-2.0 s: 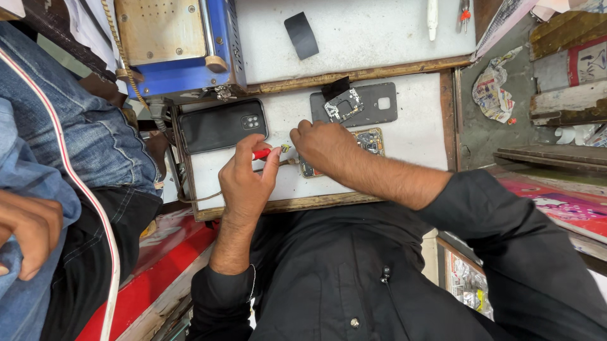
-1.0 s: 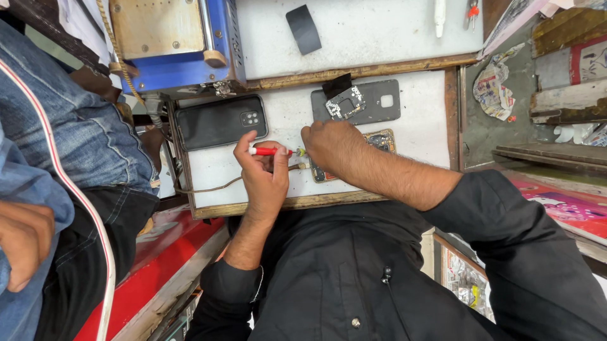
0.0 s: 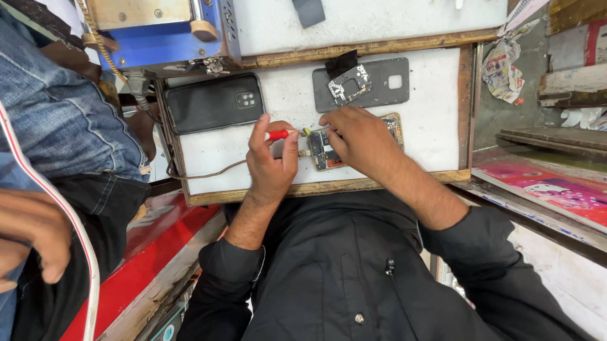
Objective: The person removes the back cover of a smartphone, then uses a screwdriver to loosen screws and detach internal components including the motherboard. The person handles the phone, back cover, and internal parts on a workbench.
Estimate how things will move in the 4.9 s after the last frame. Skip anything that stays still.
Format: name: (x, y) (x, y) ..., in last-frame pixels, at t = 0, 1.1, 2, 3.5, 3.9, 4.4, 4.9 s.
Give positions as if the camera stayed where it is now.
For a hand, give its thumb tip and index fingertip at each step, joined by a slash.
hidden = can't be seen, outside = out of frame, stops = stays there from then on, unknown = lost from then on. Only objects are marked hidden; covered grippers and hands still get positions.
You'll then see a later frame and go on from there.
red-handled precision screwdriver: (284, 134) hidden (291, 131) (305, 129) hidden hidden hidden
left hand: (293, 133)/(266, 115) (324, 125)/(320, 101) (304, 129)/(280, 109) (310, 134)/(302, 123) (312, 132)/(309, 120) (312, 130)/(313, 113) (317, 126)/(314, 105)
right hand: (327, 134)/(324, 123) (324, 137)/(325, 122) (347, 101)/(351, 89) (374, 164)/(387, 132) (372, 164)/(387, 138) stops

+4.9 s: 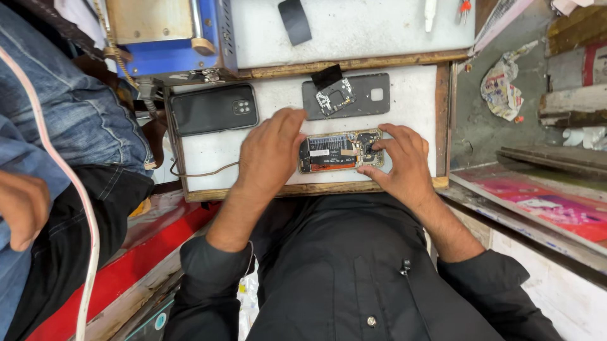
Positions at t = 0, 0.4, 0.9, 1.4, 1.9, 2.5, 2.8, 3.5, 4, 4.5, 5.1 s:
red-handled precision screwdriver: hidden hidden hidden (264, 146) (261, 149) (275, 157) (279, 157) hidden hidden (294, 165) (283, 157)
left hand: (306, 134)/(303, 115) (298, 144)/(299, 126) (290, 147)/(294, 130) (273, 143)/(255, 133) (269, 144)/(252, 136) (284, 155)/(274, 142) (288, 156)/(280, 143) (296, 161)/(301, 145) (305, 162)/(304, 152) (298, 166)/(293, 152) (299, 160)/(297, 148)
right hand: (361, 171)/(376, 148) (361, 174)/(375, 150) (358, 172)/(369, 148) (305, 152)/(304, 143) (310, 148)/(302, 132) (328, 101)/(330, 97) (356, 125)/(349, 121) (324, 195)/(316, 187) (319, 185)/(316, 173) (309, 174)/(311, 155) (307, 163)/(307, 144)

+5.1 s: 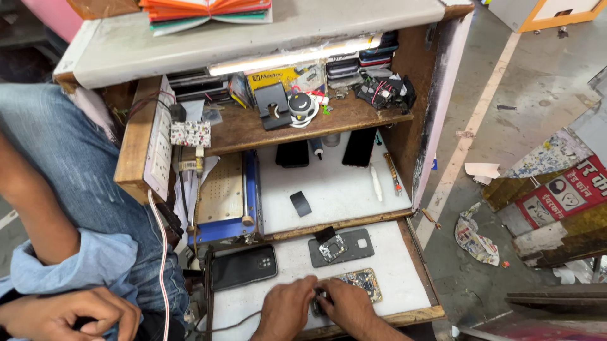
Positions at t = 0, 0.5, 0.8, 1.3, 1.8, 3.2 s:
red-handled precision screwdriver: (302, 292) (294, 285) (291, 291) (284, 317) (288, 315) (293, 302)
left hand: (313, 291)/(311, 281) (304, 285)/(292, 275) (299, 288)/(288, 276) (290, 316)/(278, 302) (293, 314)/(281, 303) (301, 303)/(287, 288)
right hand: (321, 302)/(319, 286) (318, 290)/(320, 287) (317, 306)/(312, 293) (322, 329)/(319, 320) (326, 320)/(321, 308) (366, 308)/(365, 307)

